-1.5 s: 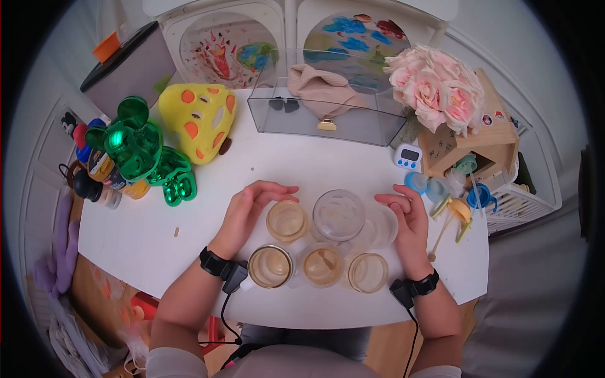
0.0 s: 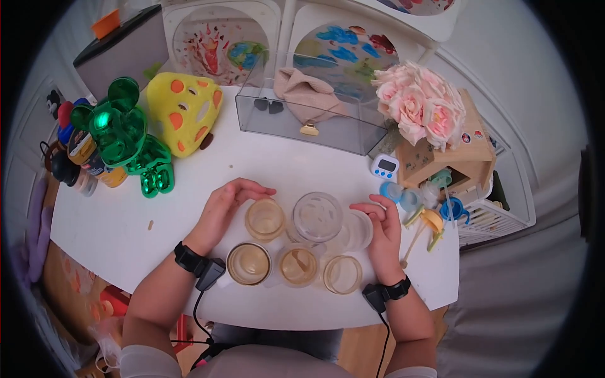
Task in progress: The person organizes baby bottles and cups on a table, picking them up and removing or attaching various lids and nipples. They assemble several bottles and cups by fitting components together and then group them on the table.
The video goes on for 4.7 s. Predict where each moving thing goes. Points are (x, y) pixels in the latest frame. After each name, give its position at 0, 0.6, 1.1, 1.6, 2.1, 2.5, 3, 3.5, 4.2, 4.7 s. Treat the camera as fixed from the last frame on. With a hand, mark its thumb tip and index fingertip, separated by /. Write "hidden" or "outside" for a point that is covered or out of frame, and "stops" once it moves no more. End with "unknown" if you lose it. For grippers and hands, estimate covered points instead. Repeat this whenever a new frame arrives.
left hand: (229, 183)/(264, 192) (235, 185)/(265, 194) (237, 189)/(265, 195) (240, 189)/(267, 195) unknown

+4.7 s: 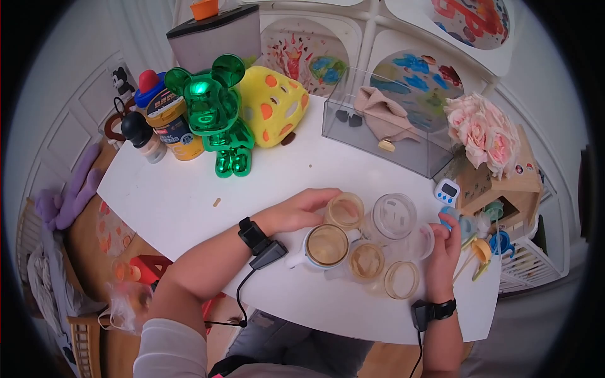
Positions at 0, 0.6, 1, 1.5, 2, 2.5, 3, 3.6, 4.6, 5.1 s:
slim amber baby bottle: (343, 214) (343, 215) (344, 214) (335, 187) (339, 178) (343, 179) (344, 180) (346, 181) (349, 178) (336, 187)
grey-blue bottle collar with nipple: (466, 227) (466, 227) (466, 227) (466, 227) (466, 227) (466, 227) (466, 227) (466, 227) (478, 215) (450, 221)
left hand: (324, 225)/(352, 207) (324, 252)/(356, 209) (326, 253)/(357, 210) (316, 213)/(346, 186) (327, 194)/(346, 173) (329, 195)/(346, 170) (333, 196)/(347, 173) (335, 196)/(348, 177) (332, 190)/(346, 176) (316, 212)/(347, 175)
right hand: (437, 229)/(440, 214) (442, 229)/(445, 213) (439, 231)/(442, 214) (436, 233)/(440, 215) (438, 233)/(441, 214) (435, 232)/(438, 214) (432, 232)/(440, 213) (481, 228)/(492, 208) (475, 226)/(492, 211) (454, 230)/(469, 209)

